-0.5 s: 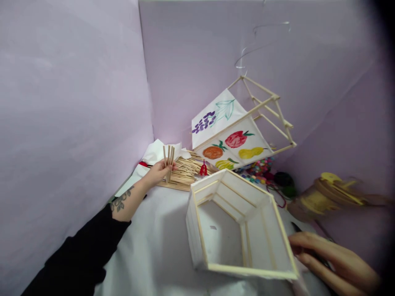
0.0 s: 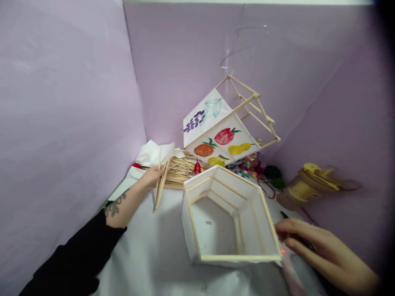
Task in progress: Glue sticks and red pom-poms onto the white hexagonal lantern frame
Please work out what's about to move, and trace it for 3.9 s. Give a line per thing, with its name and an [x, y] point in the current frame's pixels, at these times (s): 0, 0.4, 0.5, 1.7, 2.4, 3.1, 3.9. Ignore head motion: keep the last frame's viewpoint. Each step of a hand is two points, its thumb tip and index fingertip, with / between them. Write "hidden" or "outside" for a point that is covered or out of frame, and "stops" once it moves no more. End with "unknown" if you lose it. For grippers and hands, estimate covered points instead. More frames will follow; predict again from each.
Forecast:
long bamboo stick: [147, 149] [114, 121] [120, 119] [219, 183] [219, 184] stops
few loose bamboo skewers: [161, 184] [170, 185] stops
left hand: [172, 170]/[168, 171] [129, 119]/[138, 125] [143, 116]/[140, 123] [187, 179]/[192, 182] [183, 182]/[183, 182] [187, 181]/[191, 182] [187, 180]/[190, 178]
right hand: [282, 239]/[270, 233] [291, 201]/[276, 194] [276, 190]/[258, 175] [257, 183]/[246, 180] [266, 187]/[262, 187] [263, 186]/[257, 186] [264, 186]/[260, 187]

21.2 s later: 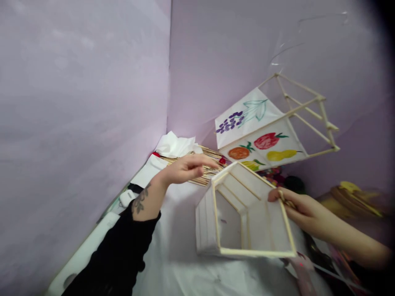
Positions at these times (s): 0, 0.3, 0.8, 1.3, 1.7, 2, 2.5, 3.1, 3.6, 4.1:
white paper lantern frame: [244, 214] [237, 206] [235, 198] [229, 199] stops
bundle of short cut sticks: [286, 201] [280, 192] [311, 199] outside [251, 255] [237, 267] [233, 265] [238, 267] [238, 271] hidden
left hand: [205, 174]/[215, 170] [213, 192]/[212, 194] [207, 177]/[214, 179] [219, 144]/[230, 132] [305, 199]/[297, 183] [235, 281]/[235, 274] [232, 270]/[238, 263] [240, 281]/[236, 277] outside/[238, 275] [210, 263]/[217, 267]
right hand: [274, 199]/[271, 205] [272, 199]/[268, 199] [292, 198]/[275, 179] [275, 276]/[257, 267] [241, 255]/[241, 251] [226, 259]/[228, 260] [221, 255]/[219, 249] [236, 250]/[232, 244] [239, 253]/[233, 250] [212, 292]/[213, 288]

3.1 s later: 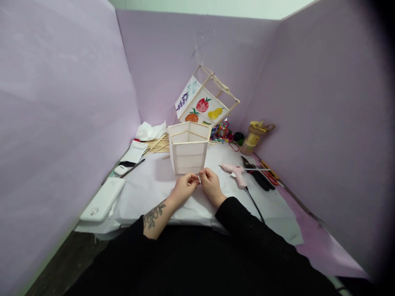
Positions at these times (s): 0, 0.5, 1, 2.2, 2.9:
bundle of short cut sticks: [199, 178] [198, 177] hidden hidden [199, 194]
left hand: [199, 181]/[198, 181] [202, 186]/[199, 180] [180, 174]/[185, 177] [197, 188]/[194, 182] [209, 191]/[208, 194]
right hand: [197, 171]/[196, 171] [196, 168]/[195, 171] [175, 171]/[179, 175] [186, 169]/[184, 173] [193, 200]/[188, 182]

